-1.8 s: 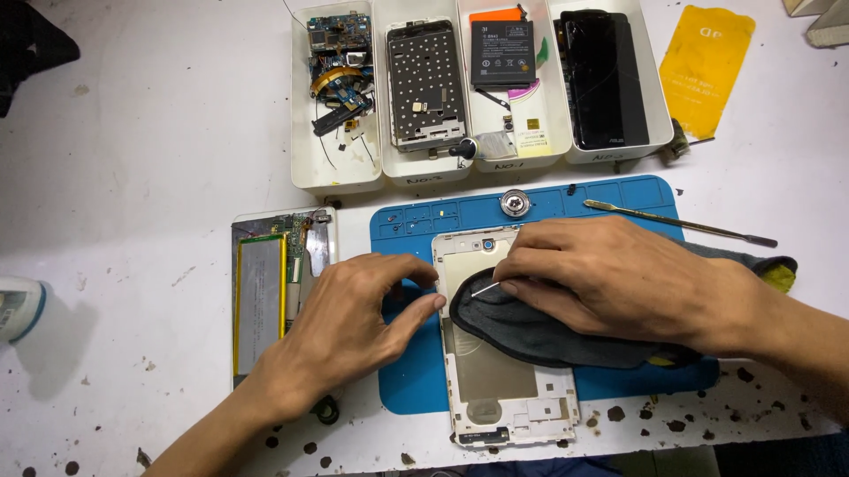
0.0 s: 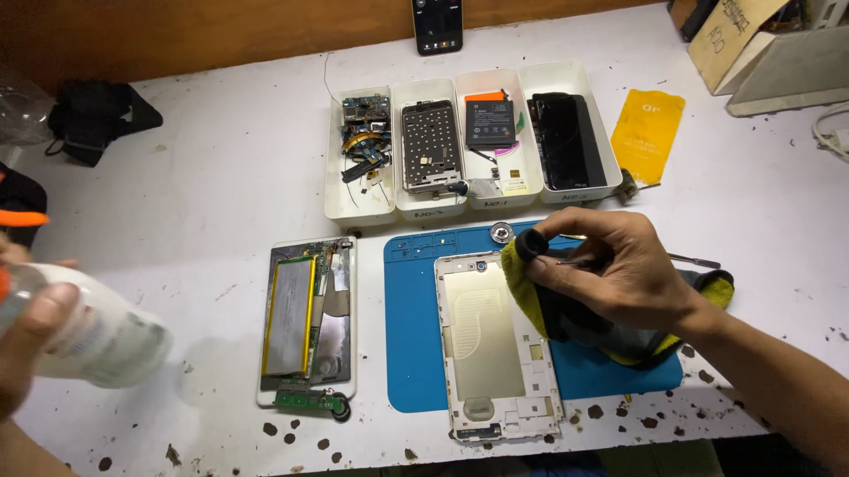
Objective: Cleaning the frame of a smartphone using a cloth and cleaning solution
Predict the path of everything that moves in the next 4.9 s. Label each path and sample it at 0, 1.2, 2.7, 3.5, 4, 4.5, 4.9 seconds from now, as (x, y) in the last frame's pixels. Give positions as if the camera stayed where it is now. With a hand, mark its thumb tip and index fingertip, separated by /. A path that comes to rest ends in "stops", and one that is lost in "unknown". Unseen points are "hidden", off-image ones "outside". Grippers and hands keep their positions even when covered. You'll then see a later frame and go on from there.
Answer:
grey and yellow microfiber cloth: (617, 318) (611, 320) (584, 323) (558, 316) stops
white spray bottle with orange trigger head: hidden (469, 303) hidden hidden (107, 268) stops
small black-handled screwdriver: hidden hidden hidden hidden (472, 279) (452, 289) (455, 256)
right hand: (535, 269)/(526, 243) (581, 262)/(574, 231) (485, 264)/(476, 252) (453, 267)/(443, 270) (458, 283)/(449, 278) (460, 272)/(456, 268) (460, 251)/(457, 250)

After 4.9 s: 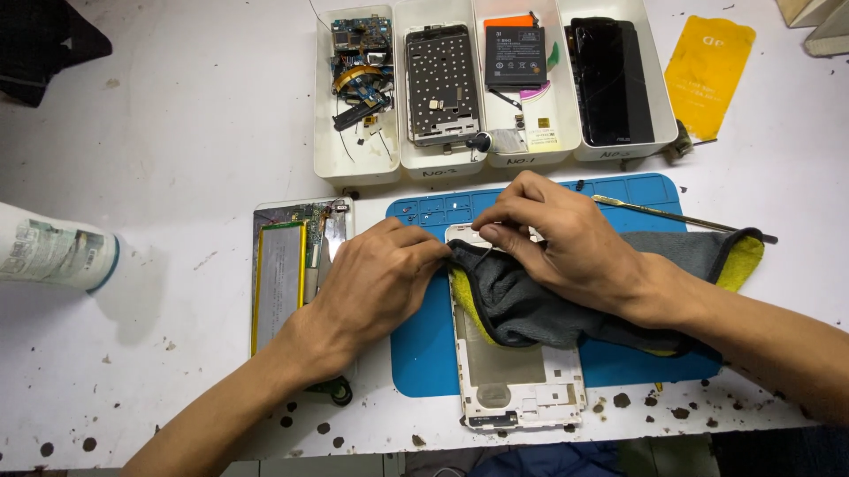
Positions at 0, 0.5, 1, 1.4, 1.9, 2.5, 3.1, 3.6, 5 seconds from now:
small black-handled screwdriver: (478, 235) (480, 257) (481, 257) (473, 259) (474, 251) (474, 262) (469, 248) stops
left hand: (438, 255)/(448, 259) (442, 251)/(453, 255) (446, 289)/(457, 229) (454, 301)/(456, 227) (455, 300)/(450, 233) (453, 302)/(450, 229) (454, 301)/(450, 227) (452, 300)/(449, 227) (448, 291)/(453, 250)
right hand: (484, 228)/(479, 227) (496, 250)/(489, 248) (488, 259)/(477, 257) (487, 259)/(478, 261) (489, 253)/(484, 252) (489, 257)/(486, 257) (487, 247)/(481, 245) (485, 255)/(481, 254) (486, 258)/(483, 258)

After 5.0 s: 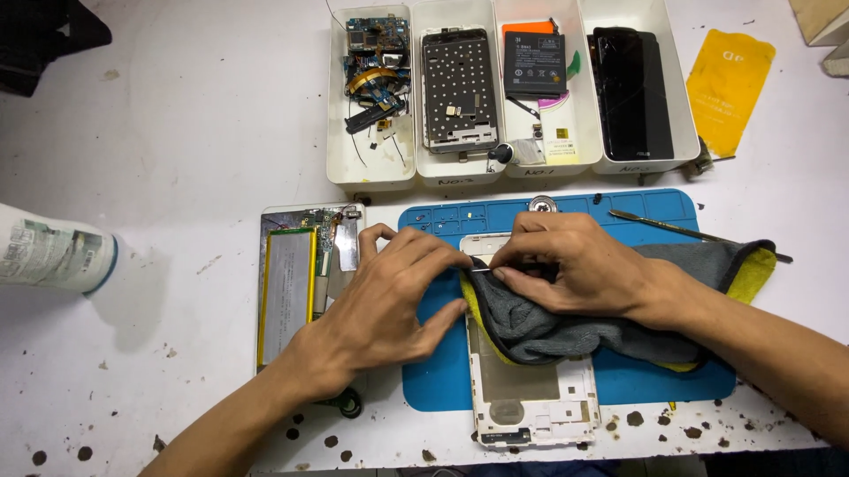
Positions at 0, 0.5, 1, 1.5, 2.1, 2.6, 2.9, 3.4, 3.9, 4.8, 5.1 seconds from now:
grey and yellow microfiber cloth: (617, 323) (618, 324) (623, 306) (626, 306) (626, 316) (624, 334) (620, 316) stops
small black-handled screwdriver: (486, 269) (489, 273) (816, 251) (819, 263) (581, 210) stops
left hand: (463, 306)/(470, 264) (458, 286)/(478, 262) (458, 289)/(471, 247) (465, 293)/(473, 249) (470, 293)/(477, 258) (471, 294)/(471, 248) (472, 340)/(461, 248) (472, 344)/(461, 238) (473, 342)/(454, 243) (473, 342)/(461, 304) (440, 335)/(448, 333)
right hand: (502, 273)/(498, 272) (508, 268)/(503, 266) (822, 262)/(822, 253) (825, 273)/(828, 264) (578, 233)/(573, 202) (495, 292)/(483, 267) (470, 277)/(459, 256) (465, 269)/(456, 249) (467, 305)/(453, 291) (460, 256)/(454, 243) (465, 284)/(453, 272)

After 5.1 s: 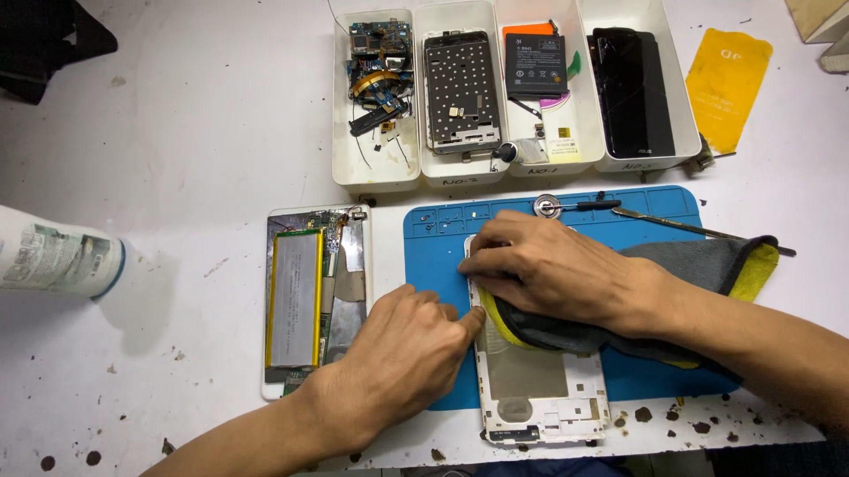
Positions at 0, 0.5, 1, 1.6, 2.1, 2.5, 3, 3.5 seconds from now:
left hand: (448, 332)/(456, 330) (454, 361)/(488, 311) stops
right hand: (472, 281)/(460, 269) (474, 285)/(460, 274) (469, 269)/(460, 257) (469, 254)/(460, 240) (467, 251)/(461, 239) (468, 270)/(460, 258) (472, 282)/(462, 274) (470, 276)/(464, 268)

